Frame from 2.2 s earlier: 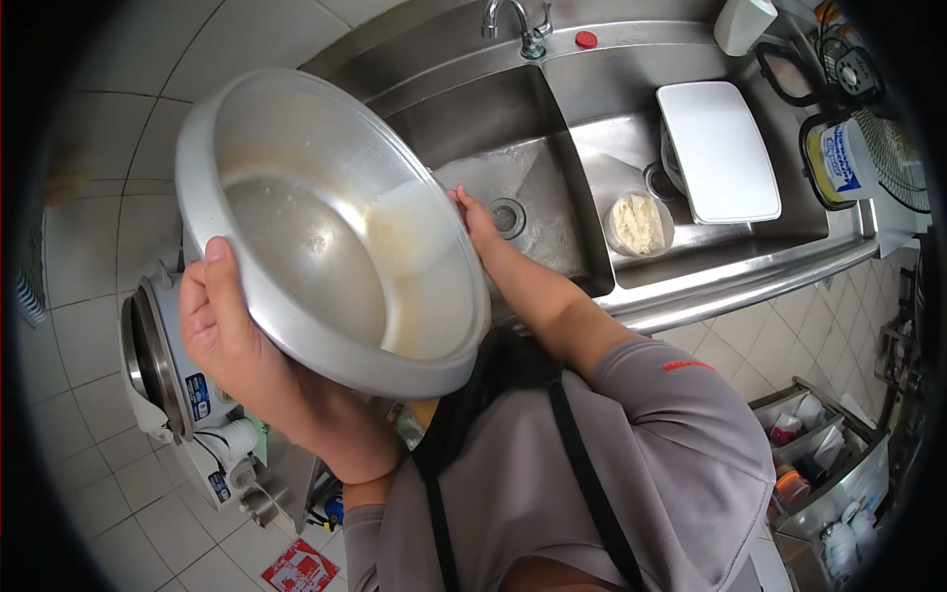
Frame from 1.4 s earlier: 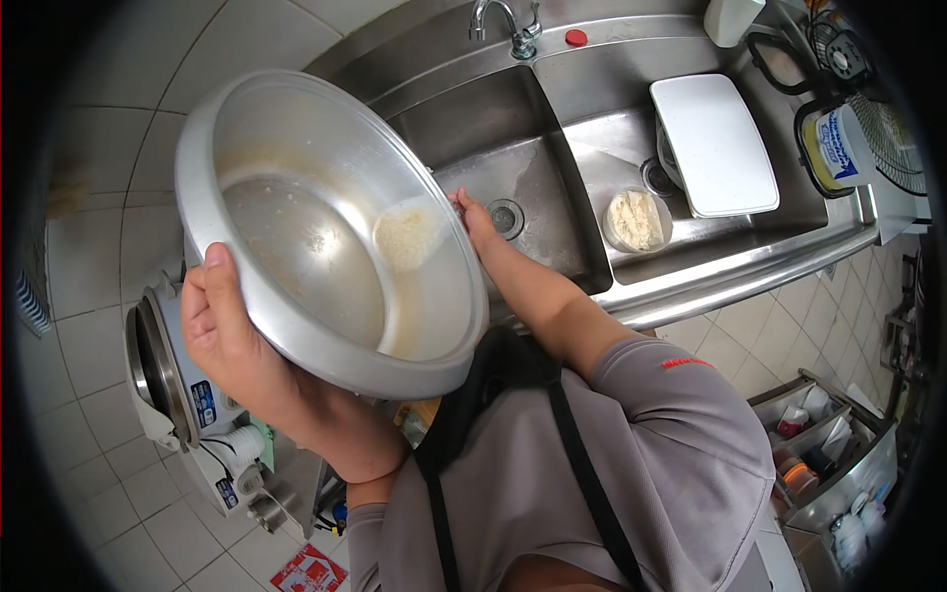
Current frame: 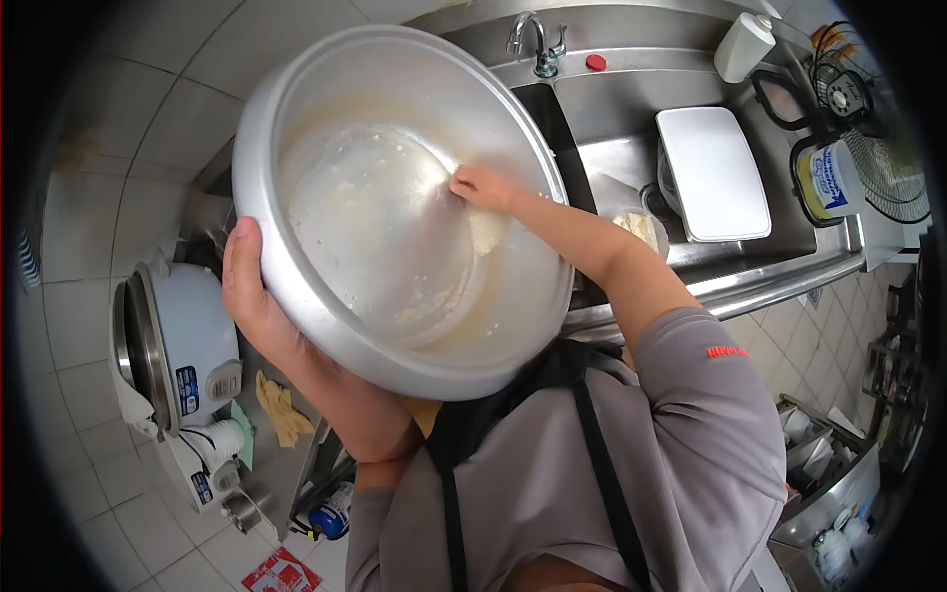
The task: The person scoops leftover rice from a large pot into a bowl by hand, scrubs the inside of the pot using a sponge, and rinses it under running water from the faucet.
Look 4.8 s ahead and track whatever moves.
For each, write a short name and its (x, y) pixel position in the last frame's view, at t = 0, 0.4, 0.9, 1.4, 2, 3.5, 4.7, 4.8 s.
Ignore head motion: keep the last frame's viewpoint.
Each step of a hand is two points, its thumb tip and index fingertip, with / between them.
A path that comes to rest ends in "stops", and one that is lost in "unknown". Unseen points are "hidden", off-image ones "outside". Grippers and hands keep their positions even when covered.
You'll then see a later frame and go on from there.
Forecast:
large aluminum pot: (402, 212) (428, 209) (429, 199) (449, 177) (437, 184) (478, 139) (458, 140) (457, 131)
clump of leftover rice: (485, 229) (485, 306) (441, 307) (576, 201) hidden hidden hidden hidden
left hand: (240, 219)/(264, 206) (284, 184)/(312, 188) (286, 171)/(307, 173) (310, 170)/(327, 161) (302, 179)/(322, 183) (385, 116)/(390, 140) (383, 109)/(390, 139) (419, 115)/(418, 152)
right hand: (455, 193)/(455, 193) (460, 297)/(457, 309) (423, 292)/(409, 305) (515, 196)/(498, 201) (612, 174)/(626, 180) (472, 117)/(472, 119) (524, 173)/(524, 169) (507, 166)/(505, 165)

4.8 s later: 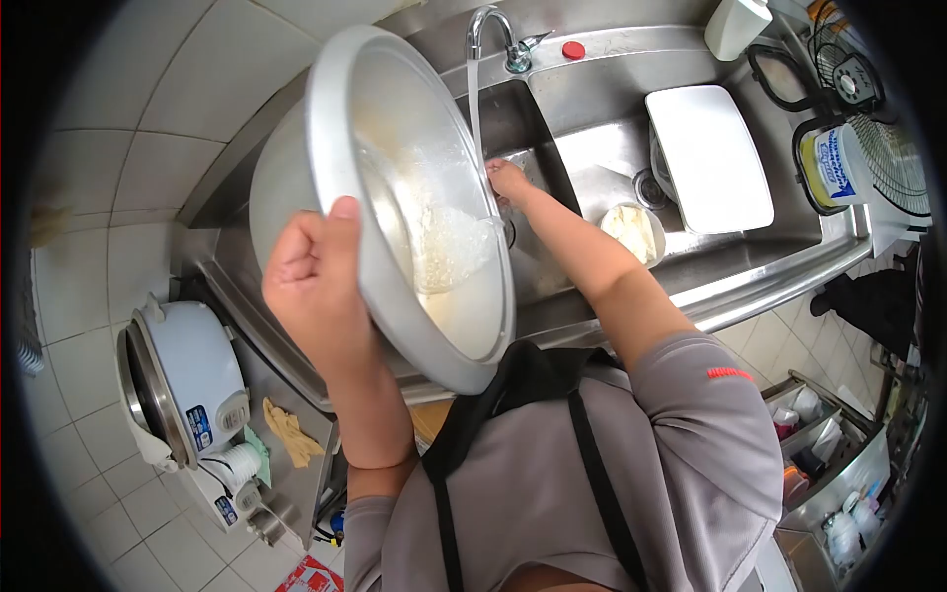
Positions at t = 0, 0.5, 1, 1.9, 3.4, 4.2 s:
large aluminum pot: (388, 210) (376, 211) (418, 221) (425, 187) (428, 218) (442, 224)
small red plastic cap: (573, 50) (573, 50) (573, 50) (573, 50) (459, 141) hidden
left hand: (341, 201)/(348, 247) (427, 261)/(413, 326) (277, 229)/(296, 238) (290, 189)/(309, 199) (325, 271)/(323, 287) (356, 267)/(336, 278)
right hand: (486, 172)/(485, 170) (463, 149)/(455, 166) (458, 124)/(454, 123) (521, 5)/(519, 5) (468, 145)/(456, 140) (516, 268)/(503, 267)

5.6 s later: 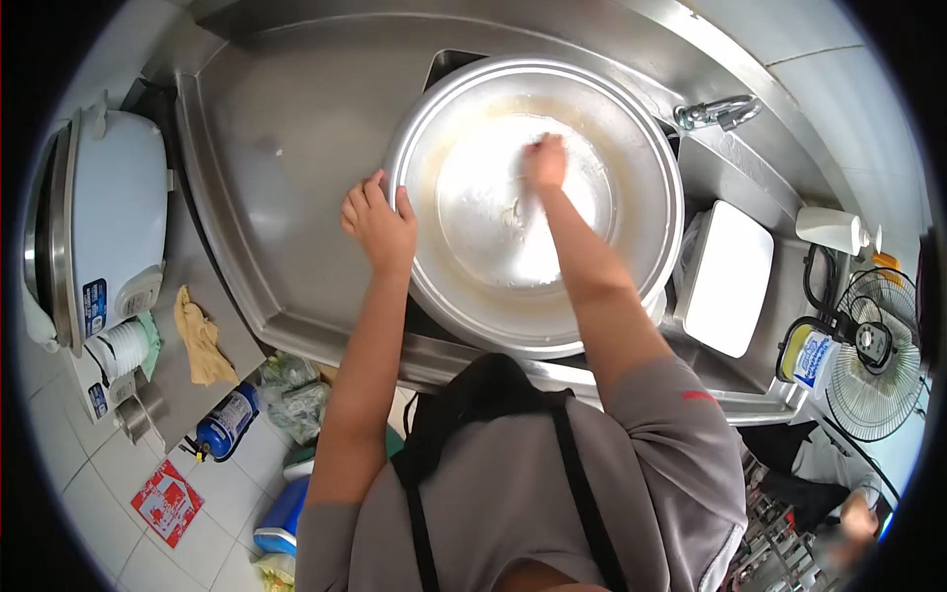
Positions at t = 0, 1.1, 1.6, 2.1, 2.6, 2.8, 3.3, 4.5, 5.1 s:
small red plastic cap: (536, 147) (513, 182) (572, 147) (530, 177) hidden hidden hidden (498, 220) (555, 186)
right hand: (511, 159)/(515, 155) (524, 173)/(533, 165) (553, 150)/(559, 148) (544, 175)/(548, 171) (458, 173)/(452, 170) (454, 169)/(451, 163) (470, 143)/(467, 136) (509, 206)/(510, 201) (552, 193)/(565, 187)

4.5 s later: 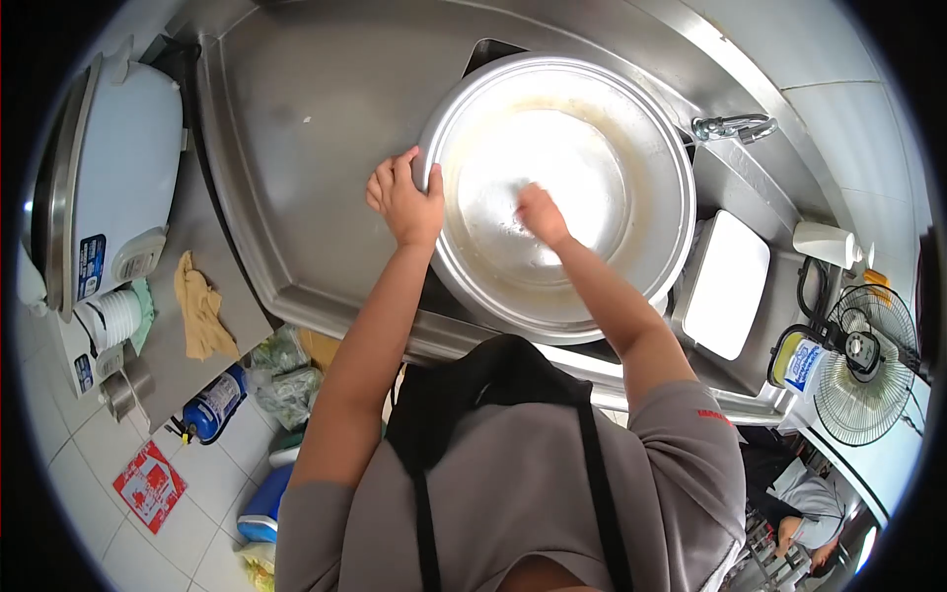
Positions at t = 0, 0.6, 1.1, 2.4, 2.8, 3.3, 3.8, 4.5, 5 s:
small red plastic cap: (519, 209) (575, 181) (555, 167) hidden hidden hidden hidden hidden hidden
right hand: (530, 196)/(531, 191) (571, 187)/(583, 183) (539, 181)/(542, 175) (519, 137)/(522, 136) (550, 143)/(553, 143) (491, 176)/(492, 173) (515, 275)/(512, 271) (587, 242)/(585, 232) (608, 219)/(603, 214)

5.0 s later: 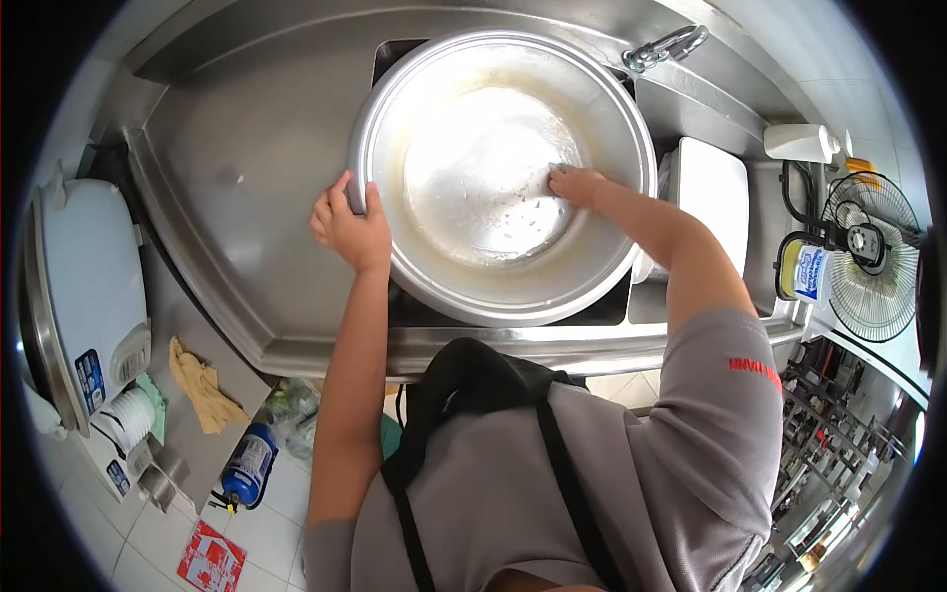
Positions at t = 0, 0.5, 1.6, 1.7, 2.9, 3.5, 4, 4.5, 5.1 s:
small red plastic cap: hidden hidden (532, 112) (471, 136) (520, 118) (509, 115) hidden hidden hidden
right hand: (566, 180)/(560, 176) (565, 162)/(568, 160) (512, 114)/(521, 115) (479, 131)/(491, 122) (514, 126)/(524, 110) (501, 123)/(511, 112) (477, 113)/(476, 109) (440, 227)/(444, 226) (517, 255)/(514, 247)

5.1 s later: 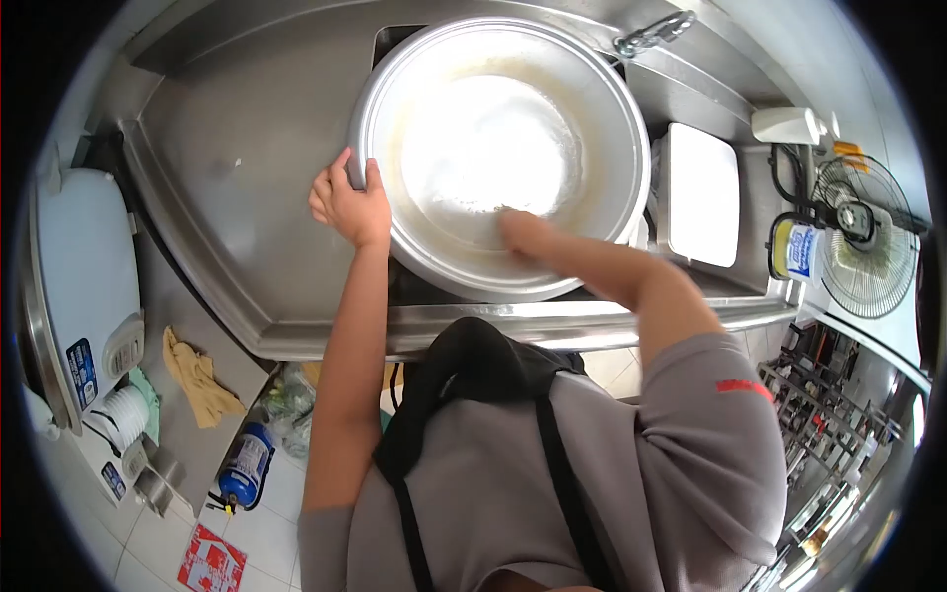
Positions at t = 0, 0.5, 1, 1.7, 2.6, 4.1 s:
large aluminum pot: (500, 160) (499, 161) (496, 158) (513, 164) (505, 155) (863, 317)
small red plastic cap: hidden hidden hidden (486, 172) (828, 268) hidden
left hand: (372, 165)/(349, 154) (373, 166)/(348, 154) (372, 169)/(348, 155) (376, 167)/(350, 157) (366, 224)/(373, 220) (859, 312)/(845, 372)
right hand: (514, 235)/(511, 227) (537, 203)/(534, 198) (502, 184)/(502, 177) (495, 169)/(495, 157) (821, 254)/(823, 260) (525, 132)/(504, 132)

